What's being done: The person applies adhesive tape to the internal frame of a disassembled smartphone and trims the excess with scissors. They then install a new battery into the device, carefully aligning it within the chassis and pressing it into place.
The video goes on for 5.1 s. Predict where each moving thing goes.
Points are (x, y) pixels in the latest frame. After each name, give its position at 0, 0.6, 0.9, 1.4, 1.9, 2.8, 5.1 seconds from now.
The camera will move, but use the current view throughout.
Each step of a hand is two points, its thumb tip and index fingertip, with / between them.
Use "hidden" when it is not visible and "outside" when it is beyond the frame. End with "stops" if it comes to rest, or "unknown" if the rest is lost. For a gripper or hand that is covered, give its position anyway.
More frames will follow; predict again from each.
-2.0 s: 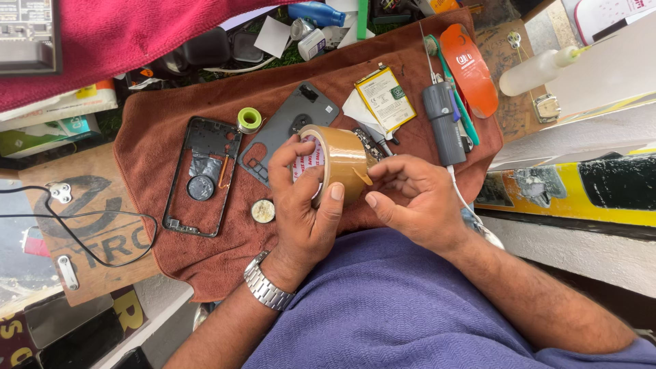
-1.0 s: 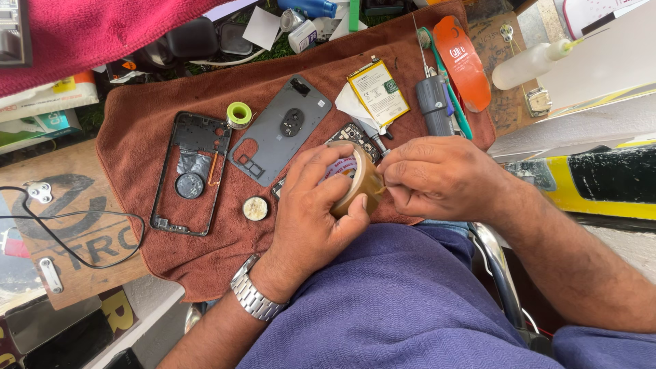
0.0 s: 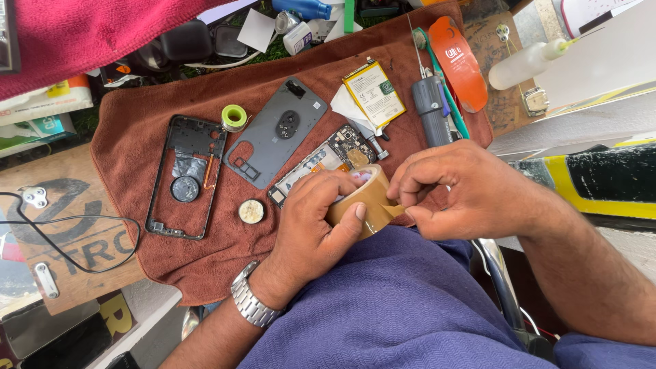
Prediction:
left hand: (362, 208)/(354, 196) (372, 227)/(373, 194) (371, 234)/(372, 211) (373, 223)/(372, 207) (363, 204)/(363, 194) (361, 197)/(359, 190) (337, 190)/(342, 183)
right hand: (413, 219)/(422, 213) (396, 225)/(403, 214) (392, 231)/(397, 218) (387, 219)/(388, 194) (387, 161)/(384, 150) (404, 195)/(381, 173) outside

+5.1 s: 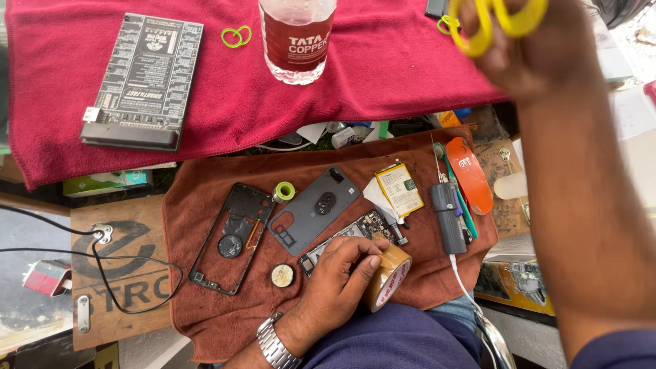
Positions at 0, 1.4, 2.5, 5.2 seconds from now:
yellow-handled scissors: (492, 18) (444, 296) (465, 201) hidden
left hand: (375, 259)/(378, 253) (381, 258)/(384, 253) (404, 306)/(396, 267) (365, 236)/(371, 245)
right hand: (536, 17)/(493, 4) (459, 280)/(439, 310) (458, 210)/(469, 193) unknown

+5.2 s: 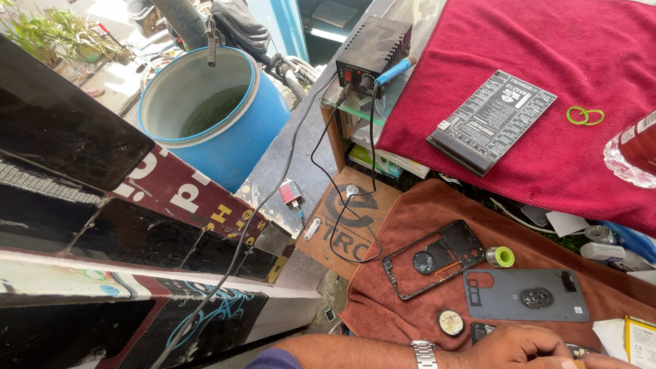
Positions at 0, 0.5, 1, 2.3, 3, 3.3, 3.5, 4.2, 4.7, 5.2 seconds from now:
left hand: (565, 363)/outside (562, 365)/outside (575, 365)/outside outside/(606, 368) outside outside/(586, 366) outside/(585, 365) outside/(588, 362) outside/(603, 356) outside

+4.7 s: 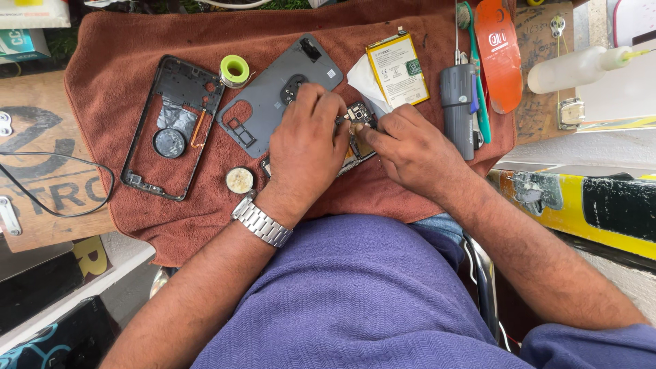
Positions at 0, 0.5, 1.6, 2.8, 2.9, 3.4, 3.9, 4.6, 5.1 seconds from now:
yellow-handled scissors: (535, 2) (535, 2) (535, 2) (535, 2) (535, 2) outside (485, 69) (394, 172) (394, 171)
left hand: (346, 125)/(339, 111) (357, 176)/(352, 127) (354, 177)/(341, 123) (341, 137)/(345, 126) (338, 137)/(346, 126) (339, 134)/(345, 125) (342, 132)/(344, 127) (345, 133)/(344, 127) (341, 130)/(343, 124)
right hand: (379, 147)/(363, 135) (370, 164)/(366, 127) (384, 154)/(387, 133) (428, 83)/(432, 67) (480, 39)/(483, 27) outside (498, 72)/(483, 66) (412, 159)/(380, 184) (407, 159)/(374, 181)

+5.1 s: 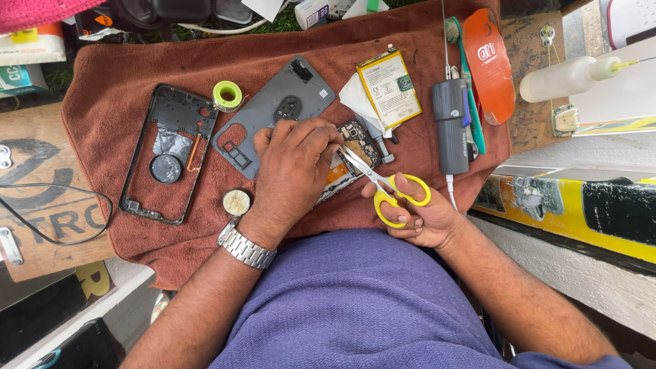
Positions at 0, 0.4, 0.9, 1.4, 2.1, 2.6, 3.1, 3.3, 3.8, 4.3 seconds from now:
yellow-handled scissors: (386, 187) (387, 187) (385, 189) (381, 188) (381, 190) (382, 185) (381, 184) (379, 182) (379, 180) (378, 176)
left hand: (334, 147)/(336, 141) (337, 152)/(338, 143) (333, 151)/(337, 145) (330, 150)/(335, 146) (331, 149)/(332, 141) (336, 153)/(336, 144) (340, 147)/(335, 134) (340, 148)/(335, 133) (340, 148)/(335, 132) (331, 142)/(333, 125)
right hand: (400, 172)/(368, 195) (401, 174)/(368, 195) (400, 174)/(370, 199) (396, 174)/(363, 196) (397, 178)/(362, 199) (386, 206)/(389, 177) (383, 197)/(385, 170) stops

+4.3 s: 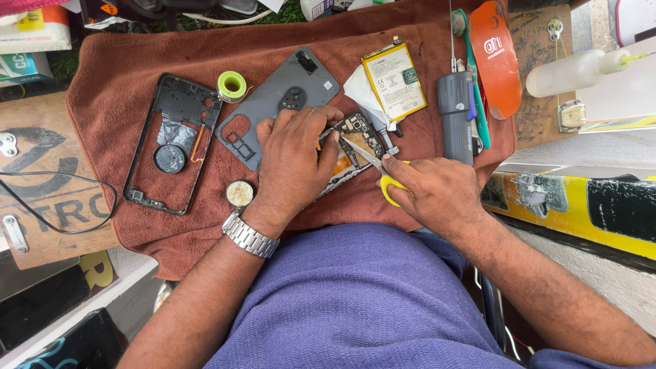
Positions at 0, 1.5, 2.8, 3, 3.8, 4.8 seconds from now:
yellow-handled scissors: (383, 169) (386, 165) (402, 161) (398, 163) (390, 163) (409, 143)
left hand: (336, 135)/(338, 118) (328, 133)/(337, 122) (342, 143)/(338, 136) (341, 142)/(335, 133) (340, 143)/(334, 134) (303, 128)/(310, 138)
right hand: (386, 189)/(386, 163) (387, 185)/(387, 158) (407, 176)/(404, 152) (403, 179)/(399, 152) (395, 178)/(391, 152) (407, 159)/(419, 140)

